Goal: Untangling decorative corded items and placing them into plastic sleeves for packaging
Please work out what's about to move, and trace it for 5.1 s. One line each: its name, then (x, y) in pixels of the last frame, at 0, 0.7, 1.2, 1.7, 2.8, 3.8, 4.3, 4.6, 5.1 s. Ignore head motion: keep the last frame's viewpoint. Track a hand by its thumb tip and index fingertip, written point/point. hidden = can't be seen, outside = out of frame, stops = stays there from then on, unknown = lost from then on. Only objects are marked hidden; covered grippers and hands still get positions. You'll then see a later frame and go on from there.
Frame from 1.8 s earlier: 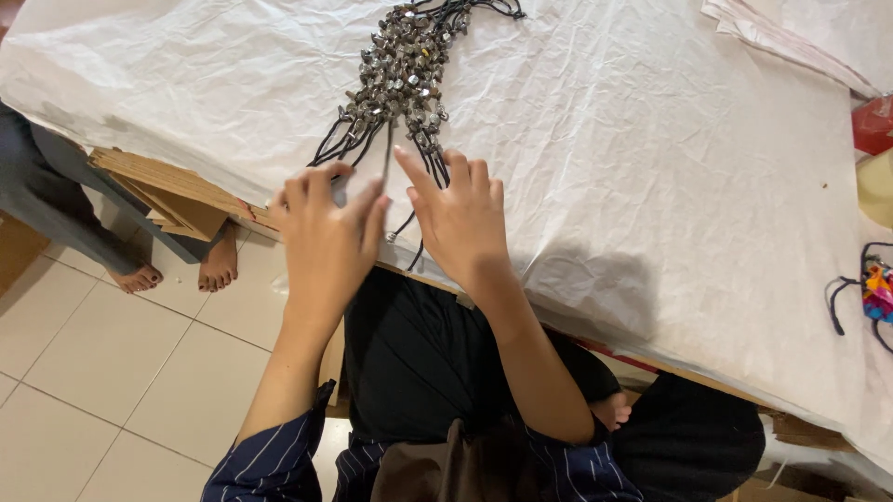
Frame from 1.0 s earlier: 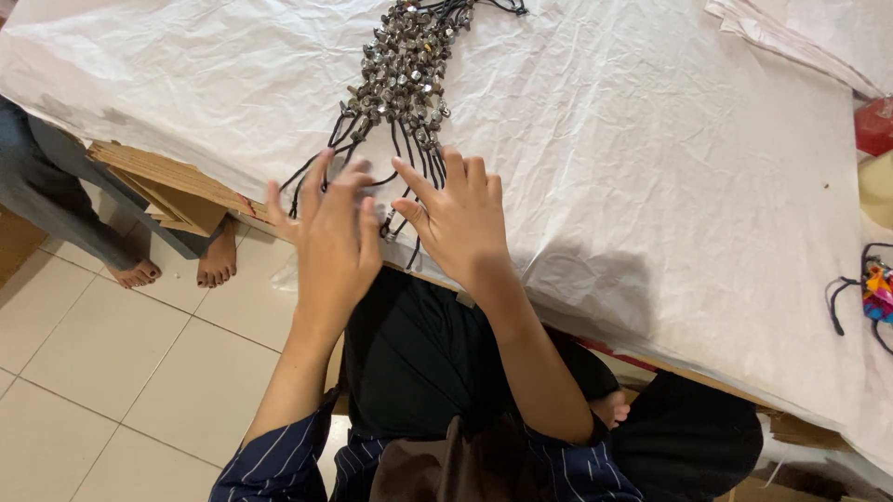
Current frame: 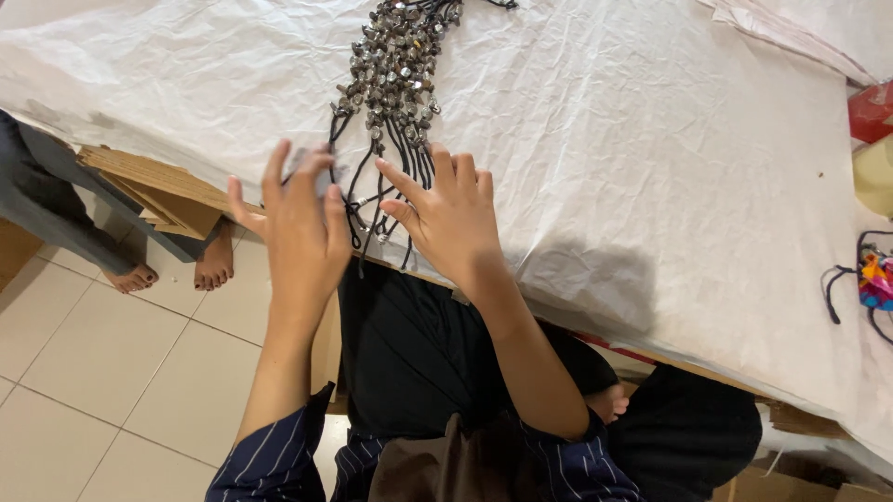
bunch of black cords with metal beads: (391, 86) (401, 100) (421, 71) hidden hidden hidden hidden hidden hidden
clear plastic sleeve: hidden hidden hidden hidden hidden outside (648, 397) (592, 362) (516, 313)
bunch of clear plastic sleeves: hidden hidden hidden hidden hidden hidden (740, 490) (740, 490) outside
left hand: (334, 186)/(334, 163) (370, 161)/(356, 126) (418, 87)/(414, 43) (484, 197)/(509, 147) (654, 426)/(645, 426) outside/(780, 499) (655, 445)/(663, 429) (570, 388)/(555, 396) (521, 408)/(530, 403)
right hand: (382, 204)/(384, 163) (442, 234)/(436, 195) (702, 385)/(679, 370) outside (644, 476)/(647, 462) outside outside/(693, 488) (667, 462)/(688, 470) (612, 473)/(629, 473)

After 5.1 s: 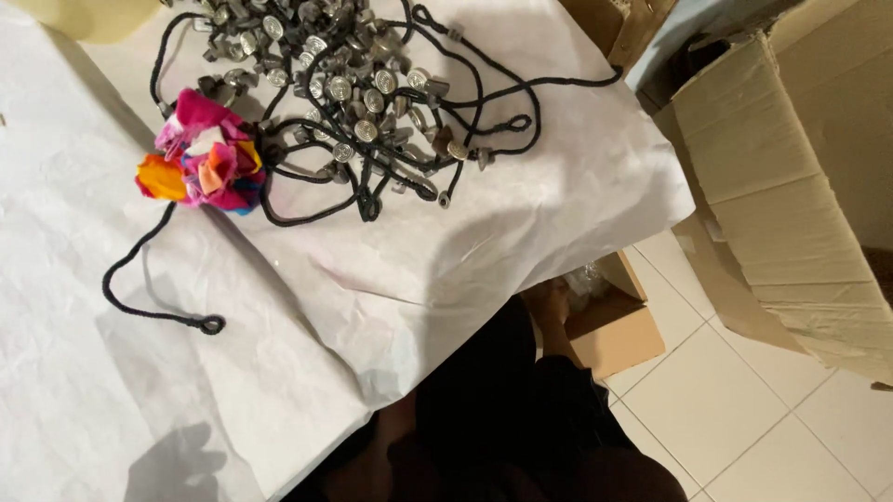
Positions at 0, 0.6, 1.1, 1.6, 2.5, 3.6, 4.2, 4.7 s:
multicoloured cloth wad: (205, 156) (205, 156) (205, 156) (205, 156) (205, 156) hidden outside outside
clear plastic sleeve: (257, 405) (224, 399) outside outside outside outside outside outside
bunch of clear plastic sleeves: (579, 283) (573, 255) (677, 253) hidden outside outside stops
left hand: (409, 386)/(412, 370) (400, 352)/(428, 341) outside outside outside outside outside outside
right hand: (538, 299)/(546, 285) (581, 278)/(592, 280) (712, 296)/(715, 295) unknown

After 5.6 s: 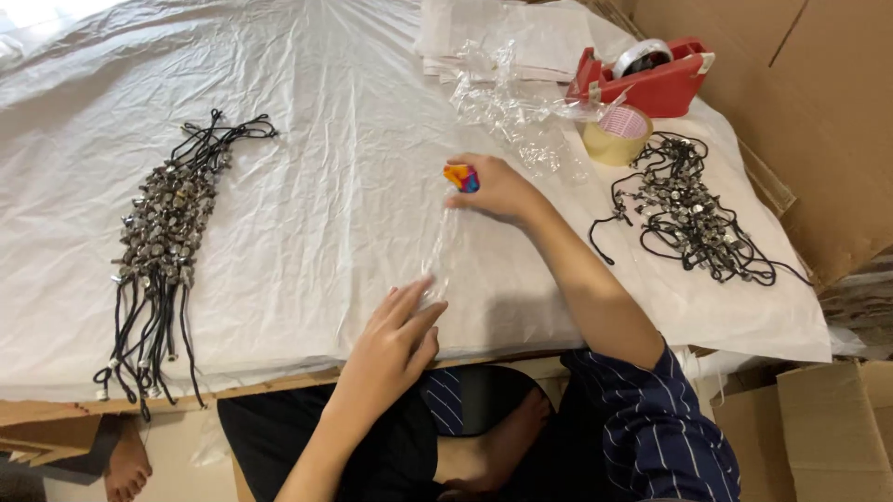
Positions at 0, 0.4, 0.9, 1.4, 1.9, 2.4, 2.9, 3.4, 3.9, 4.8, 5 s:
multicoloured cloth wad: (462, 177) (498, 156) (400, 268) (470, 201) (447, 223) (422, 223) (468, 186) (497, 149) (398, 277) (509, 245) (508, 239)
clear plastic sleeve: (442, 251) (419, 231) (431, 243) (435, 247) (427, 256) (423, 252) (432, 249) (437, 274) (456, 264) (466, 261) (445, 268)
left hand: (431, 331)/(445, 305) (364, 299)/(371, 256) (410, 318)/(405, 283) (408, 314)/(413, 284) (404, 316)/(411, 288) (412, 341)/(406, 303) (412, 342)/(408, 304) (369, 310)/(345, 281) (390, 300)/(388, 292) (415, 307)/(430, 287) (396, 314)/(393, 317)
right hand: (445, 202)/(448, 167) (464, 195)/(477, 180) (394, 278)/(394, 264) (467, 208)/(469, 201) (446, 233)/(446, 230) (421, 232)/(423, 229) (468, 188)/(478, 186) (504, 141)/(501, 136) (400, 289)/(404, 288) (512, 255)/(507, 255) (511, 249)/(505, 248)

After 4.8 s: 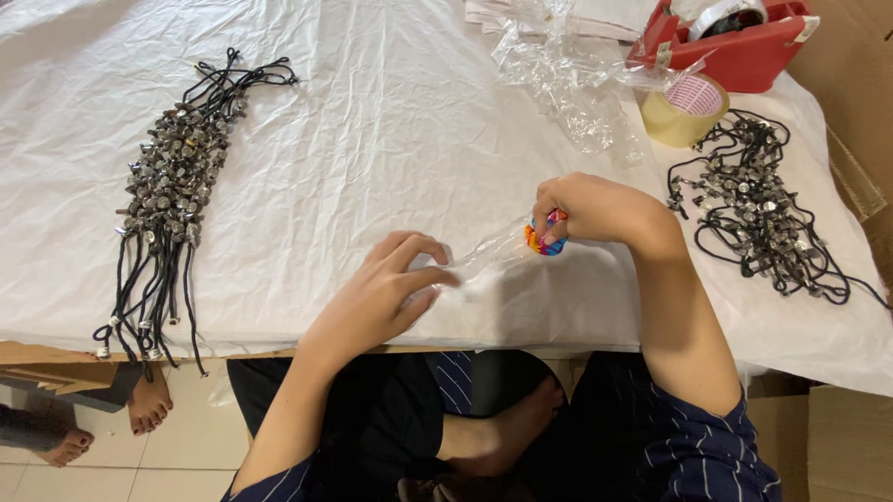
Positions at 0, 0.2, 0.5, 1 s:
multicoloured cloth wad: (546, 234) (545, 227) (488, 210) (506, 229)
clear plastic sleeve: (495, 248) (472, 253) stops
left hand: (435, 296)/(453, 276) (413, 303)/(409, 306) (387, 317)/(401, 306) (389, 319)/(399, 312)
right hand: (547, 244)/(541, 243) (546, 236)/(540, 235) (485, 219)/(483, 215) (508, 233)/(505, 235)

